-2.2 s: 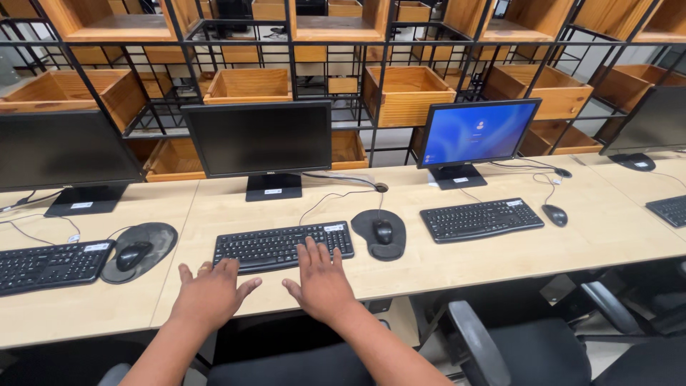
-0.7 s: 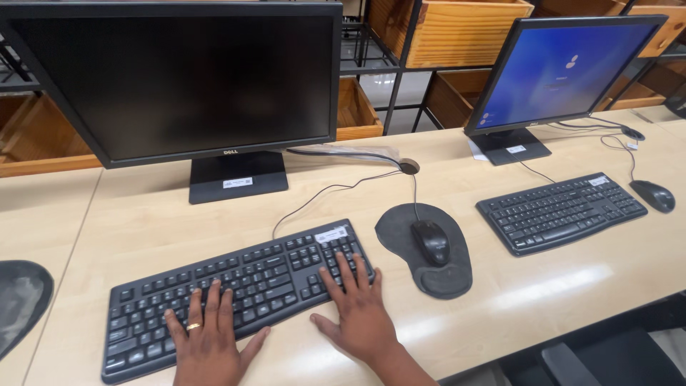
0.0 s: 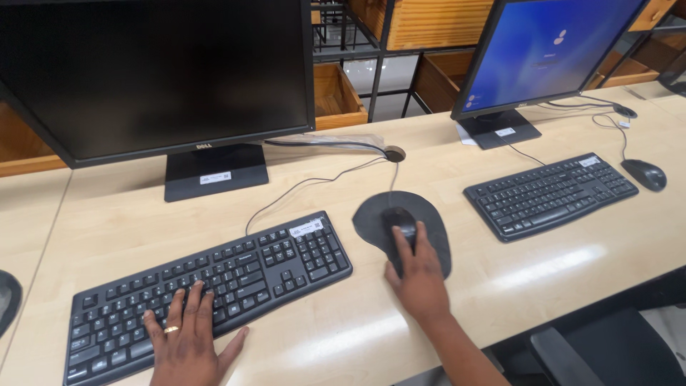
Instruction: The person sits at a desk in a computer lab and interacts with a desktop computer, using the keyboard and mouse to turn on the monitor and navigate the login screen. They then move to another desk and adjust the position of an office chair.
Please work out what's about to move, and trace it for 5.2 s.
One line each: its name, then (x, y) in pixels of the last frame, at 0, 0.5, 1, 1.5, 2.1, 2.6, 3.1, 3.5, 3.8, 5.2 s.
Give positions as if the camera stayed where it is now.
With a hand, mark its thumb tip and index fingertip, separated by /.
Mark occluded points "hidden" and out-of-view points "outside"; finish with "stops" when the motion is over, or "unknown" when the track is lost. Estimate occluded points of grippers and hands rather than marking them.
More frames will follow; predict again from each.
black wired mouse: (399, 226) (336, 232) stops
black mouse pad with wrist rest: (403, 234) (389, 221) (344, 246) stops
left hand: (244, 331)/(206, 291) (239, 321)/(202, 284) (216, 329)/(179, 293) (209, 328)/(164, 299) (209, 330)/(168, 304) (213, 331)/(168, 300) (219, 371)/(193, 339) (191, 383)/(184, 349) outside/(121, 365) outside
right hand: (387, 264)/(397, 226) (378, 250)/(422, 221) (320, 269)/(341, 232) (260, 303)/(281, 260) (264, 295)/(286, 263) (253, 326)/(251, 284) (218, 371)/(224, 329) outside/(223, 338) outside/(191, 331) outside

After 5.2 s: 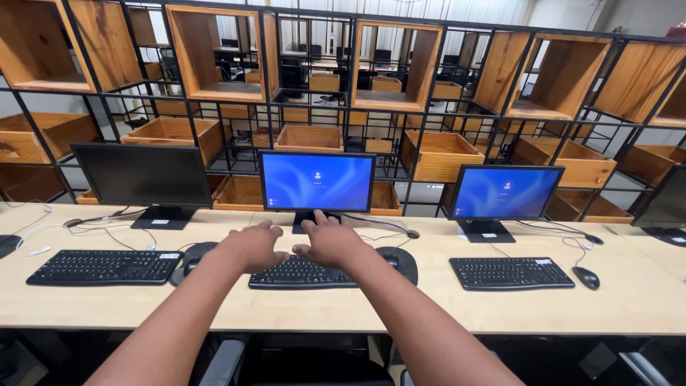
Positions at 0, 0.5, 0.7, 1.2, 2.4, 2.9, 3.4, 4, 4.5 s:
left hand: (284, 258)/(278, 233) (236, 269)/(233, 237) (211, 269)/(210, 239) (170, 281)/(174, 248) (101, 290)/(111, 241) (79, 284)/(91, 235) (72, 273)/(84, 227) (68, 270)/(87, 226) (65, 278)/(88, 238)
right hand: (296, 250)/(306, 224) (249, 262)/(264, 232) (229, 262)/(247, 232) (192, 271)/(213, 239) (146, 276)/(161, 236) (135, 273)/(152, 231) (119, 259)/(133, 221) (117, 257)/(133, 222) (111, 271)/(132, 237)

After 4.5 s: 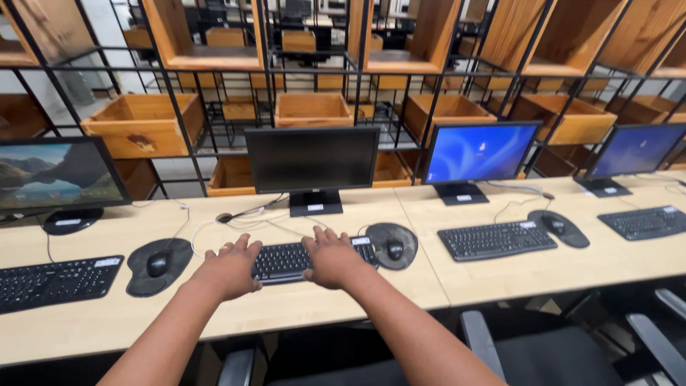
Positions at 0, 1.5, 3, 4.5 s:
black wired mouse: (394, 249) (408, 256) (423, 266) (423, 266)
left hand: (257, 289)/(258, 242) (316, 346)/(318, 289) (288, 329)/(269, 287) (213, 331)/(177, 288)
right hand: (306, 276)/(306, 237) (392, 302)/(396, 267) (337, 299)/(319, 268) (281, 324)/(250, 267)

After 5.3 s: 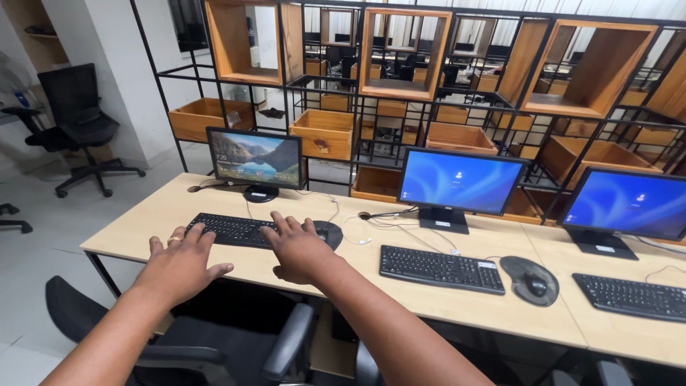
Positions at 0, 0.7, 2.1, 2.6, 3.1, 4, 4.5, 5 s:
left hand: (229, 267)/(208, 233) (220, 259)/(205, 228) (225, 249)/(226, 225) (241, 261)/(247, 237) (244, 291)/(262, 264) (249, 248)/(252, 221) (239, 211)/(237, 179) (208, 205)/(203, 173)
right hand: (279, 273)/(264, 227) (259, 255)/(247, 214) (269, 258)/(276, 227) (284, 267)/(292, 241) (283, 284)/(295, 257) (278, 248)/(290, 216) (264, 213)/(269, 176) (229, 206)/(233, 164)

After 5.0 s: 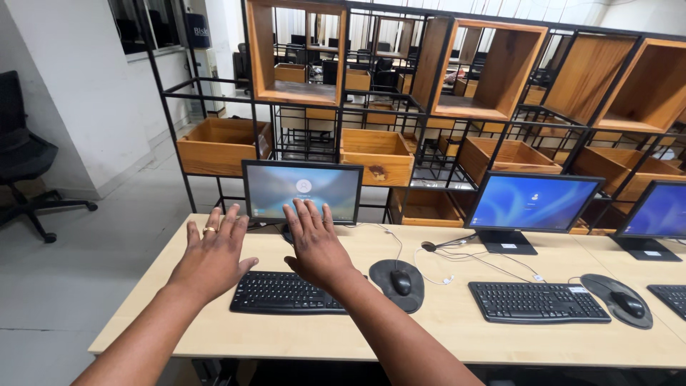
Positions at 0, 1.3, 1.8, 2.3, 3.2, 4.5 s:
left hand: (255, 262)/(241, 217) (1, 288)/outside (14, 229)/outside (39, 194)/(26, 167) (81, 154)/(73, 135) (162, 105)/(158, 92)
right hand: (286, 259)/(288, 204) (23, 277)/(25, 217) (42, 228)/(51, 186) (44, 199)/(67, 173) (106, 153)/(121, 135) (174, 102)/(185, 92)

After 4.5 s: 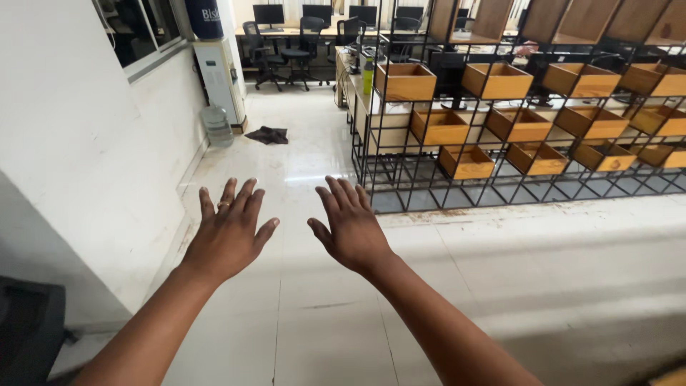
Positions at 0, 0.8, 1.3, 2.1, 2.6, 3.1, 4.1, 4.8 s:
left hand: (274, 225)/(256, 192) (295, 141)/(283, 121) (283, 110)/(273, 90) (294, 90)/(285, 76) (297, 79)/(291, 69) (295, 70)/(291, 58) (307, 58)/(302, 49) (311, 51)/(307, 43)
right hand: (311, 220)/(323, 187) (322, 135)/(329, 115) (312, 111)/(321, 95) (307, 86)/(312, 73) (310, 77)/(314, 65) (307, 67)/(312, 57) (319, 54)/(323, 46) (319, 47)/(323, 40)

